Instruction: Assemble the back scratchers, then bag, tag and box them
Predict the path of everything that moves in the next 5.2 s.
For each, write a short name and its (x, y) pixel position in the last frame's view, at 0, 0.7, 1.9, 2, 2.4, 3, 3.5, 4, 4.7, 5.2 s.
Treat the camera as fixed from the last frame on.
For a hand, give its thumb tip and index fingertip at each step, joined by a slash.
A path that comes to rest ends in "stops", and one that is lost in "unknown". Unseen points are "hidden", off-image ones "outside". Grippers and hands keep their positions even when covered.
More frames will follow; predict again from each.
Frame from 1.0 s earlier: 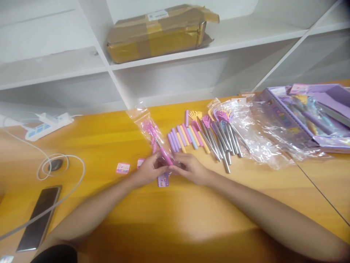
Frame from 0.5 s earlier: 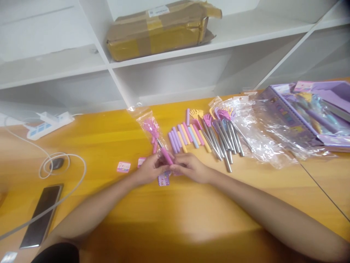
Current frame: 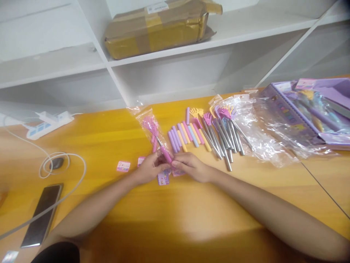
pink back scratcher in clear bag: (159, 142) (163, 143) (157, 158) (157, 182) (175, 194) (175, 200) (174, 199) (171, 203) (167, 204) (168, 204)
left hand: (172, 165)/(171, 160) (173, 169)/(173, 162) (154, 145)/(153, 148) (163, 155)/(161, 158) (169, 164)/(166, 151) (168, 163)/(172, 158) (167, 160)/(170, 157) (163, 156)/(164, 157) (157, 154)/(160, 155) (160, 154)/(163, 155)
right hand: (172, 163)/(178, 171) (175, 163)/(177, 173) (177, 181)/(181, 184) (181, 174)/(179, 176) (177, 157)/(179, 163) (179, 164)/(177, 166) (177, 164)/(175, 164) (173, 168)/(171, 151) (183, 170)/(184, 162) (185, 171)/(183, 166)

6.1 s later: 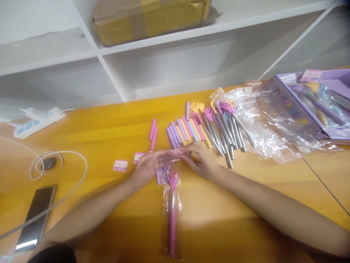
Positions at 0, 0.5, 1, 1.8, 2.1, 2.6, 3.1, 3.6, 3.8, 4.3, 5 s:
pink back scratcher in clear bag: (173, 205) (173, 204) (172, 206) (170, 211) (170, 210) (170, 208) (174, 205) (171, 202) (169, 203) (168, 206) (171, 202)
small pink paper tag: (177, 153) (172, 156) (170, 159) (169, 160) (168, 160) (170, 158) (173, 160) (169, 158) (169, 159) (173, 160) (174, 160)
left hand: (156, 155)/(172, 152) (157, 157)/(172, 151) (159, 158)/(172, 151) (166, 157)/(168, 151) (164, 156)/(167, 151) (168, 161)/(168, 159) (172, 163)/(172, 155) (170, 162)/(168, 153) (170, 162)/(169, 156) (171, 163)/(167, 159) (171, 163)/(169, 159)
right hand: (182, 155)/(180, 150) (180, 157)/(174, 153) (181, 159)/(171, 157) (177, 169)/(167, 164) (177, 170)/(166, 163) (173, 165)/(171, 153) (181, 156)/(176, 154) (178, 163)/(173, 161) (178, 164)/(173, 162) (181, 169)/(175, 168) (171, 162)/(171, 150)

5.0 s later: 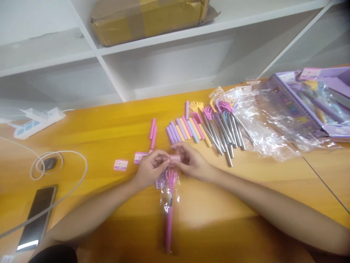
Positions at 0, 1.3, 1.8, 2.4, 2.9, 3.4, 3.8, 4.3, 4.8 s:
pink back scratcher in clear bag: (171, 201) (165, 197) (293, 115) (324, 102) stops
small pink paper tag: (174, 159) (164, 156) (280, 82) (313, 72) stops
telescopic metal rod with pink claw: hidden hidden hidden hidden hidden hidden (200, 127) (197, 134) (195, 156)
pink handle grip: (153, 128) (153, 128) (153, 128) (153, 128) (153, 128) (153, 128) (153, 128) (148, 129) (146, 146)
left hand: (170, 162)/(168, 158) (163, 158)/(158, 154) (164, 164)/(174, 163) (169, 168)/(174, 173) (164, 178)/(170, 186) (153, 159)/(159, 164) (149, 138)/(152, 132) (147, 135)/(145, 134) (135, 143)/(136, 149)
right hand: (171, 161)/(171, 149) (158, 223)/(162, 190) (287, 140)/(288, 145) outside/(346, 88) (234, 119)/(241, 122) (238, 119)/(249, 122) (201, 108)/(201, 121) (200, 117)/(199, 129) (198, 138)/(196, 148)

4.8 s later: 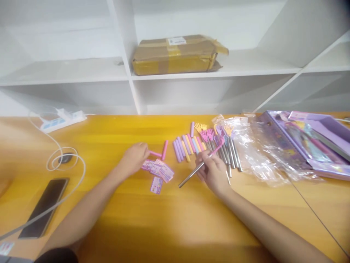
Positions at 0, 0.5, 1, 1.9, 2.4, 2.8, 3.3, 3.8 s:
telescopic metal rod with pink claw: (200, 167) (203, 166) (203, 169) (202, 170) (199, 170) (194, 173) (193, 176) (188, 181)
pink handle grip: (155, 154) (162, 171) (164, 172) (161, 171) (159, 169) (158, 171) (158, 175) (153, 180)
left hand: (147, 150)/(147, 155) (153, 173)/(157, 171) (154, 173)/(159, 172) (154, 172)/(158, 170) (154, 170)/(156, 168) (155, 172)/(156, 169) (157, 177)/(157, 173) (149, 181)/(155, 180)
right hand: (203, 153)/(201, 161) (209, 159)/(211, 167) (208, 160)/(210, 168) (213, 164)/(204, 167) (229, 160)/(220, 166) (223, 166)/(214, 174) (219, 167)/(211, 176) (211, 171)/(207, 181)

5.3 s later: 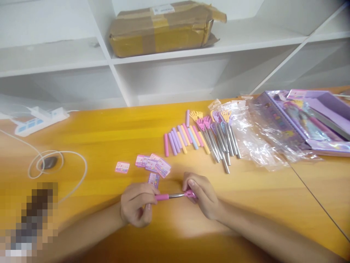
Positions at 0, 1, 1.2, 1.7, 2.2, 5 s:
telescopic metal rod with pink claw: (178, 195) (179, 175) (180, 164) (175, 140) (173, 105) (185, 179)
pink handle grip: (159, 197) (157, 178) (156, 165) hidden hidden (151, 178)
left hand: (150, 202)/(158, 204) (160, 182)/(163, 175) (148, 168)/(154, 162) (152, 143)/(150, 140) (94, 114)/(93, 113) (157, 182)/(159, 169)
right hand: (190, 181)/(186, 193) (187, 178)/(184, 174) (189, 167)/(187, 163) (197, 136)/(197, 142) (251, 101)/(257, 104) unknown

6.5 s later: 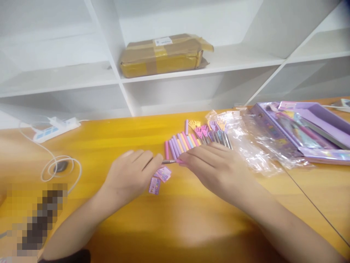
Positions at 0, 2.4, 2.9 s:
telescopic metal rod with pink claw: (172, 161) (214, 116) (198, 171)
left hand: (160, 163)/(155, 162) (79, 130)/(82, 127) (134, 176)/(146, 169)

